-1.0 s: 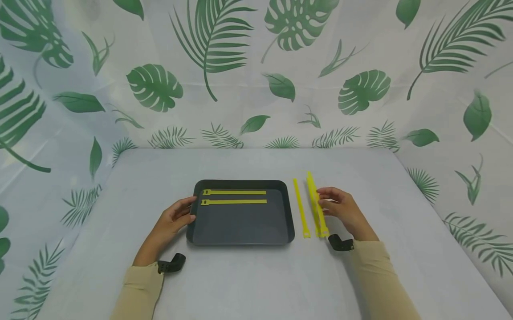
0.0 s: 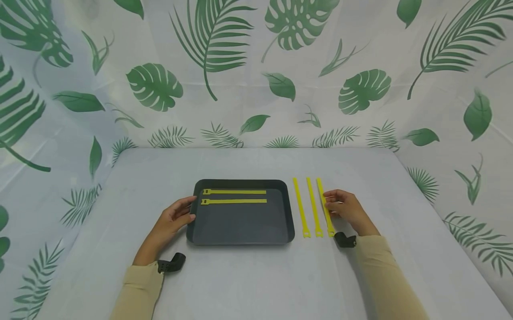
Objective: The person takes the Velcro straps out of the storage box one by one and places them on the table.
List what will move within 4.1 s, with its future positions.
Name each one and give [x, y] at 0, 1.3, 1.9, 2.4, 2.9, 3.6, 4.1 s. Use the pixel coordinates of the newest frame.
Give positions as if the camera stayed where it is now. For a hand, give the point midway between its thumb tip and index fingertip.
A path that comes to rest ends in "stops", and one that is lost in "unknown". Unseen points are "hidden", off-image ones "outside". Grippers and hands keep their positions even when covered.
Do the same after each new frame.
yellow Velcro strap: [325, 207] [297, 205] stops
right hand: [332, 201] [321, 191] [307, 189] [292, 188] [280, 187] [265, 189] [255, 194]

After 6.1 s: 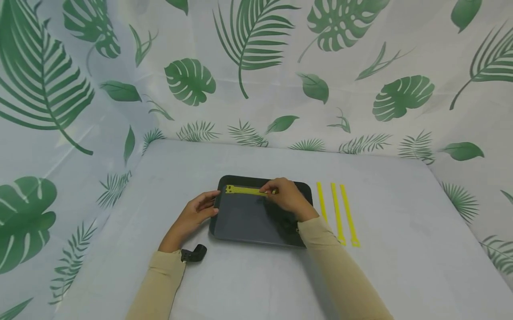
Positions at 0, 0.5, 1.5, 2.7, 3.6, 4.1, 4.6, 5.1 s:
yellow Velcro strap: [256, 192] [270, 198] [284, 195] [311, 201] [336, 208] [345, 213] [355, 213] [363, 215]
right hand: [273, 194] [277, 191] [291, 192] [317, 194] [341, 199] [350, 201] [359, 203] [367, 205]

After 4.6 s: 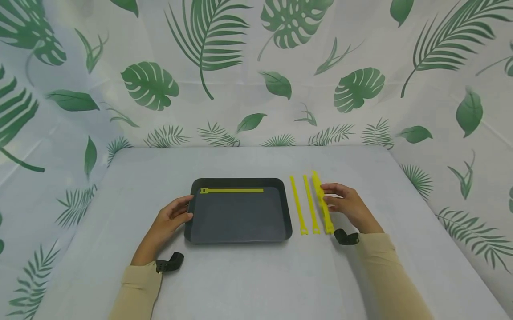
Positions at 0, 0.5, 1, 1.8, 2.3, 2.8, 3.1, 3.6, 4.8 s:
yellow Velcro strap: [322, 202] [330, 202] [329, 203] [306, 201] stops
right hand: [329, 192] [336, 193] [336, 197] [334, 193] [324, 188] [311, 185] [302, 184] [290, 184] [261, 186]

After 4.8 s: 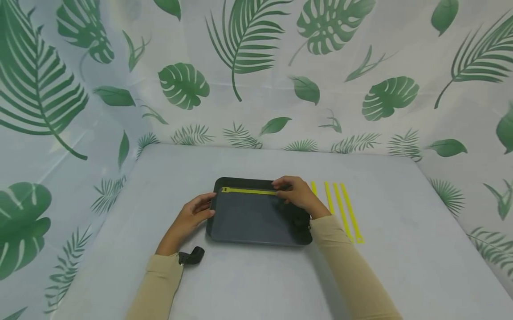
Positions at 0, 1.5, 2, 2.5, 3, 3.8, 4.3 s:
yellow Velcro strap: [252, 191] [252, 191] [252, 193] [257, 187] [264, 192] [272, 204] [273, 201]
right hand: [283, 189] [268, 190] [268, 192] [270, 189] [274, 192] [275, 193] [281, 199]

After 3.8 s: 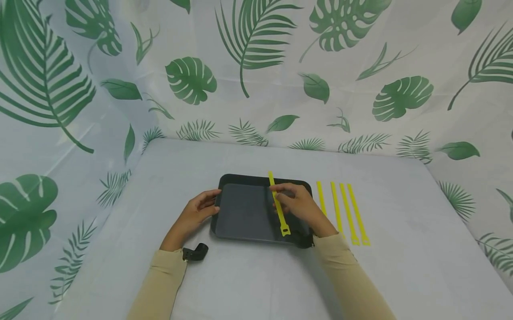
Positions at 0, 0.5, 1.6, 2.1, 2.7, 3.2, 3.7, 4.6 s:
yellow Velcro strap: [278, 204] [279, 201] [309, 207] [325, 209] [341, 212] [357, 213] [366, 212] [370, 213]
right hand: [281, 192] [287, 198] [317, 204] [332, 206] [347, 209] [362, 208] [372, 207] [376, 213]

